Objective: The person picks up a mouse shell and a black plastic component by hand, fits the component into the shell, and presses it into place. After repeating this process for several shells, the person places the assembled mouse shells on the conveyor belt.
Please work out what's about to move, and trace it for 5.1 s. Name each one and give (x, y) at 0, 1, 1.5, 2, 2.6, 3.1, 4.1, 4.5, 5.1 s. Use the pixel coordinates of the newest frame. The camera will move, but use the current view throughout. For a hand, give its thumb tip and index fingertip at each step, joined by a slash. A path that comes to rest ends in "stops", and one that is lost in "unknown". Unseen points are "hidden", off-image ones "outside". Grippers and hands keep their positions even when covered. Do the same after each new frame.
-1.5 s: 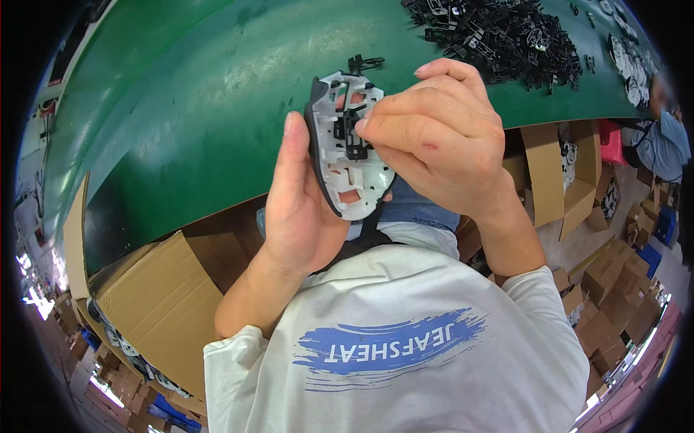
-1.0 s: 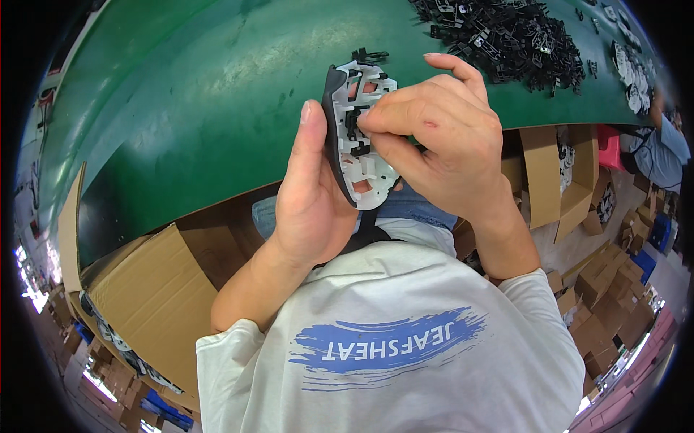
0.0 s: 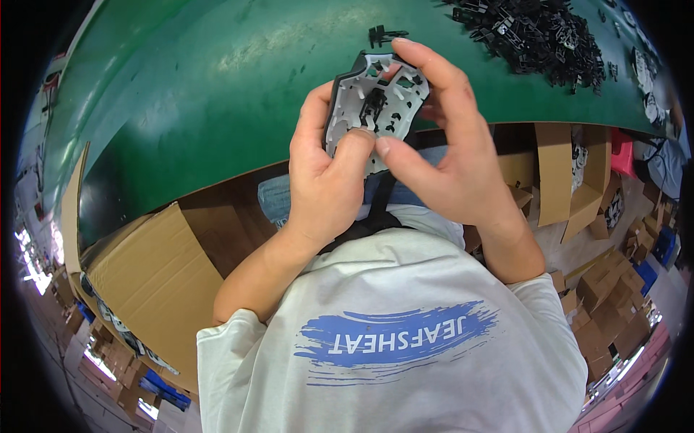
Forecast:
white and black mouse shell: (374, 110) (369, 103) (377, 133) (382, 138) (107, 359) hidden hidden hidden hidden
black plastic bracket: (373, 108) (369, 103) (375, 130) (379, 137) hidden hidden hidden hidden hidden
white and black mouse shell: hidden hidden hidden hidden hidden hidden hidden (297, 25) (296, 52)
black plastic bracket: (386, 36) (386, 36) (386, 36) (386, 36) (407, 47) (406, 57) (420, 32) (366, 70) (330, 123)
left hand: (361, 129)/(356, 84) (352, 122)/(346, 77) (309, 88)/(379, 77) (283, 95)/(371, 73) (100, 364)/(101, 359) (100, 347)/(100, 345) unknown
right hand: (393, 131)/(403, 52) (380, 118)/(386, 30) (397, 130)/(385, 39) (424, 129)/(391, 39) (387, 44)/(391, 26) (397, 62)/(389, 43) (407, 50)/outside (379, 86)/(373, 44) (356, 151)/(360, 132)

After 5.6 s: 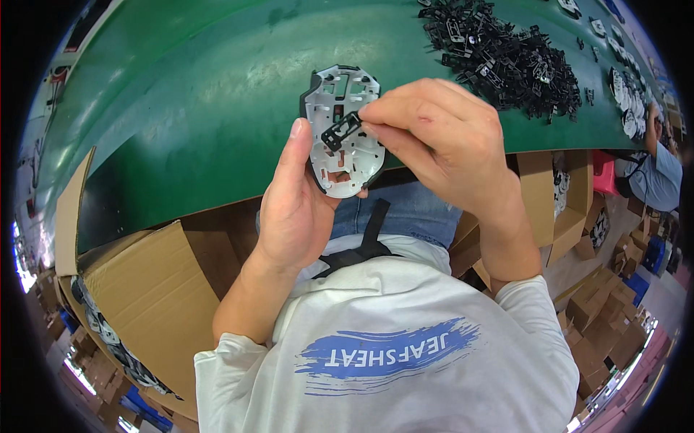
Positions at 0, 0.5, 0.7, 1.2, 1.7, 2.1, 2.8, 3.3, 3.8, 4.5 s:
white and black mouse shell: (343, 131) (351, 139) (355, 140) (362, 147) (366, 148) (362, 152) (372, 157) (375, 160) (369, 155) (354, 154)
black plastic bracket: (343, 130) (352, 137) (352, 140) (356, 146) (358, 150) (361, 152) (370, 158) (372, 160) (370, 152) (355, 153)
left hand: (285, 124)/(345, 112) (353, 154)/(354, 124) (360, 159)/(352, 122) (367, 167)/(352, 121) (368, 167)/(355, 124) (371, 175)/(357, 131) (377, 182)/(367, 136) (378, 181)/(372, 136) (360, 171)/(359, 133) (342, 168)/(337, 136)
right hand: (376, 127)/(377, 115) (379, 144)/(369, 129) (385, 147)/(377, 139) (384, 156)/(380, 150) (386, 157)/(384, 152) (386, 160)/(378, 148) (387, 151)/(389, 149) (397, 152)/(400, 146) (387, 166)/(385, 115) (363, 167)/(364, 95)

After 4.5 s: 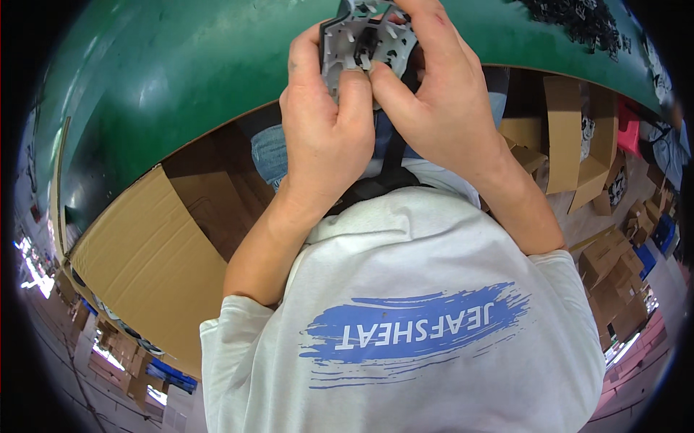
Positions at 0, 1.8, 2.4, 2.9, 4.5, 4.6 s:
left hand: (350, 69)/(341, 32) (124, 340)/(129, 330) unknown
right hand: (379, 62)/outside outside outside (444, 4)/outside outside outside

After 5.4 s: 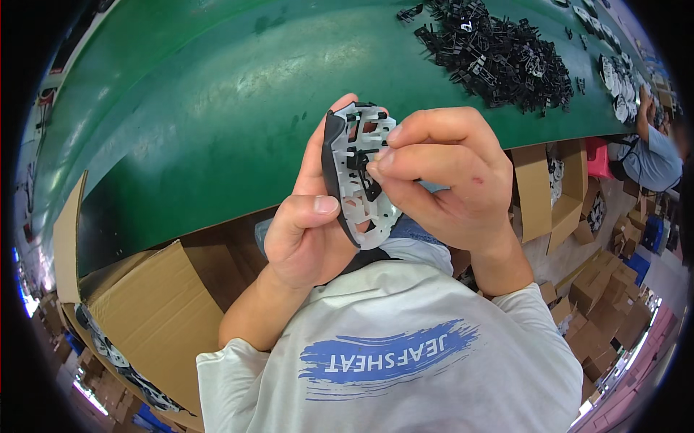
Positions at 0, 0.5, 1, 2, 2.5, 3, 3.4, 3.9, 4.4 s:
white and black mouse shell: (361, 174) (361, 177) (375, 162) (367, 155) (127, 231) hidden hidden hidden hidden
black plastic bracket: (365, 173) (361, 173) (377, 157) (364, 154) (123, 225) hidden hidden hidden hidden
white and black mouse shell: hidden hidden hidden hidden hidden hidden outside outside (252, 58)
black plastic bracket: hidden hidden hidden hidden hidden (387, 32) (372, 61) (388, 81) (377, 87)
left hand: (325, 200)/(350, 104) (321, 170)/(354, 111) (366, 183)/(361, 133) (354, 172)/(349, 134) (125, 261)/(129, 233) (119, 379)/(124, 373) (85, 68)/(81, 58) outside (237, 73)/(213, 49)
right hand: (380, 170)/(382, 164) (388, 178)/(395, 172) (394, 157)/(390, 120) (372, 172)/(384, 102) (384, 92)/(378, 48) (390, 37)/(396, 28) (385, 65)/(381, 55) (381, 96)/(362, 73) (381, 96)/(380, 81)

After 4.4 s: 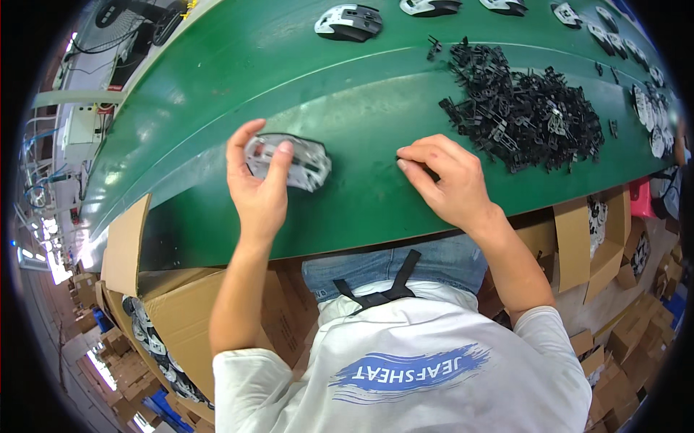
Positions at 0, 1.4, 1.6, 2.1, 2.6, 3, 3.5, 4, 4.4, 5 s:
white and black mouse shell: (287, 161) (401, 240) (381, 255) (365, 243) (377, 246) (378, 247) (389, 249) (398, 256) (401, 228) (400, 230)
black plastic bracket: (403, 160) (408, 209) (402, 222) (389, 251) (380, 248) (376, 253) (385, 254) (394, 261) (399, 238) (393, 241)
left hand: (285, 145)/(263, 122) (356, 257)/(378, 195) (333, 218)/(394, 208) (324, 240)/(364, 189) (336, 226)/(381, 196) (341, 225)/(384, 198) (352, 228)/(391, 204) (355, 224)/(397, 205) (392, 253)/(394, 211) (385, 252)/(380, 216)
right hand: (407, 168)/(405, 156) (412, 215)/(418, 191) (395, 235)/(396, 236) (399, 245)/(394, 242) (390, 248)/(390, 248) (392, 251)/(391, 250) (403, 249)/(400, 251) (404, 252)/(404, 216) (408, 239)/(405, 201) (402, 253)/(400, 203)

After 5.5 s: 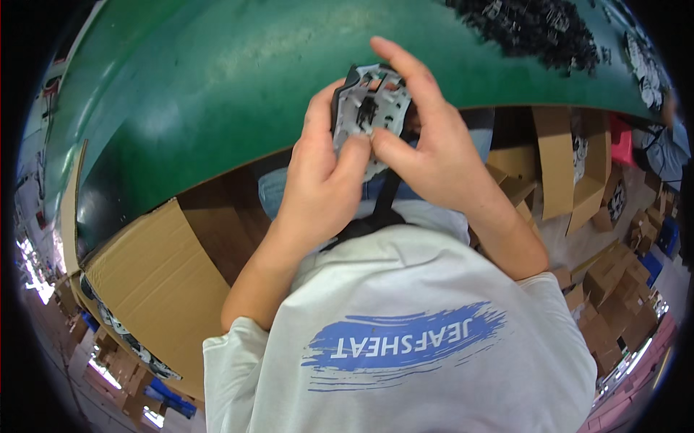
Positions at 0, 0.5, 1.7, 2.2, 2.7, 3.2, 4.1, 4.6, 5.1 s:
white and black mouse shell: (370, 115) (82, 259) hidden hidden hidden hidden hidden hidden hidden
white and black mouse shell: hidden hidden outside (201, 13) (338, 68) (346, 83) (367, 115) (374, 99) (380, 95)
black plastic bracket: hidden hidden (404, 44) (369, 53) (348, 64) (357, 74) (365, 110) (373, 94) (376, 98)
left hand: (360, 132)/(354, 82) (89, 285)/(89, 264) outside (154, 21)/outside (255, 71)/(336, 33) (269, 75)/(350, 49) (278, 93)/(360, 70) (357, 124)/(353, 82) (356, 119)/(353, 81)
right hand: (381, 133)/(378, 49) outside (418, 52)/(420, 42) (380, 55)/(376, 42) (366, 64)/(381, 52) (376, 72)/(387, 64) (397, 97)/(388, 29) (400, 103)/(401, 40) (388, 125)/(395, 49)

